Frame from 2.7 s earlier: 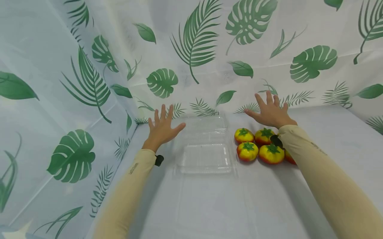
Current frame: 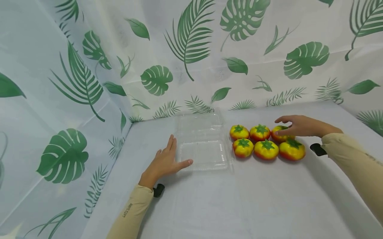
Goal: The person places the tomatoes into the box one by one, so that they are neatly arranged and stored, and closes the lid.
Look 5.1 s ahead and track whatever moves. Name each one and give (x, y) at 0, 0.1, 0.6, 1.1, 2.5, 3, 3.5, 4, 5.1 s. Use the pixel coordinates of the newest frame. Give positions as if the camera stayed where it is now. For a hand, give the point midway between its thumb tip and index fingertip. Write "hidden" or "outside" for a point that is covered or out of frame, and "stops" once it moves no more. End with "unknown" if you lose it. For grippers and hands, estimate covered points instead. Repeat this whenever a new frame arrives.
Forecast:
yellow-red tomato: (282, 134) (282, 134) (281, 131) (275, 121) (219, 123) (199, 127) (188, 135) (185, 141) (185, 142)
right hand: (281, 130) (280, 131) (281, 131) (275, 120) (222, 121) (202, 124) (191, 133) (189, 137) (188, 138)

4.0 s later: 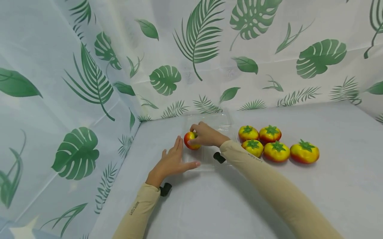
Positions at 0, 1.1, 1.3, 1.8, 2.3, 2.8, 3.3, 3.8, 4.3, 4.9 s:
right hand: (196, 138) (196, 138) (197, 138) (201, 135) (215, 127) (237, 125) (257, 129) (280, 136) (296, 145) (306, 152)

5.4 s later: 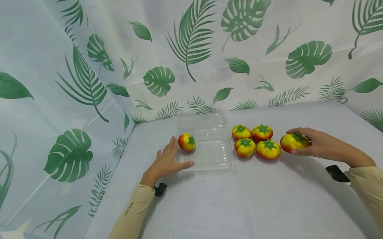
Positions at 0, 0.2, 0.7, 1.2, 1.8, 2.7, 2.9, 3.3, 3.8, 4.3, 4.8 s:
yellow-red tomato: (295, 143) (290, 141) (264, 137) (234, 136) (205, 141) (188, 152) (187, 152) (186, 154) stops
right hand: (294, 143) (289, 140) (265, 136) (237, 136) (209, 140) (194, 150) (193, 151) (193, 154) (192, 155) (191, 154) (200, 141)

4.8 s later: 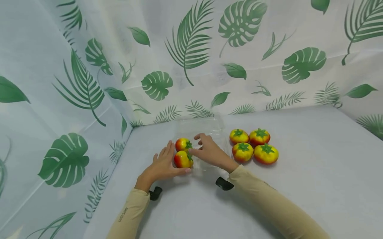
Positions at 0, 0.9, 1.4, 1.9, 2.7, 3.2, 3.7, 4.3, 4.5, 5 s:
mostly red tomato with yellow top: (260, 137) (260, 137) (260, 137) (260, 137) (260, 137) (261, 135) (264, 136) (269, 132) (269, 126) (254, 122)
right hand: (198, 144) (234, 116) (255, 113) (268, 123) (264, 133) (266, 133) (266, 134) (273, 128) (273, 123) (258, 117)

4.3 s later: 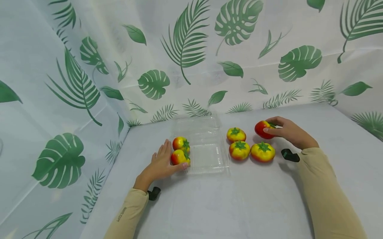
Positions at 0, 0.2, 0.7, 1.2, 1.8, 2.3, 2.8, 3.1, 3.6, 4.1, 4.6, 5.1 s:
mostly red tomato with yellow top: (265, 130) (265, 125) (250, 121) (223, 119) (204, 130) (198, 140) (196, 144) stops
right hand: (269, 127) (270, 122) (255, 116) (227, 115) (208, 127) (202, 139) (200, 141) (201, 141) (201, 141) (202, 140) (203, 139) (204, 136)

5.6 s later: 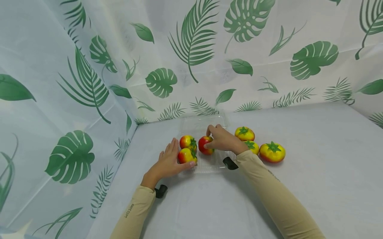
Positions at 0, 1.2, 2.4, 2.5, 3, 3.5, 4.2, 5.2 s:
right hand: (213, 142) (209, 141) (211, 134) (211, 134) (215, 133) (230, 131) (251, 137) (269, 151)

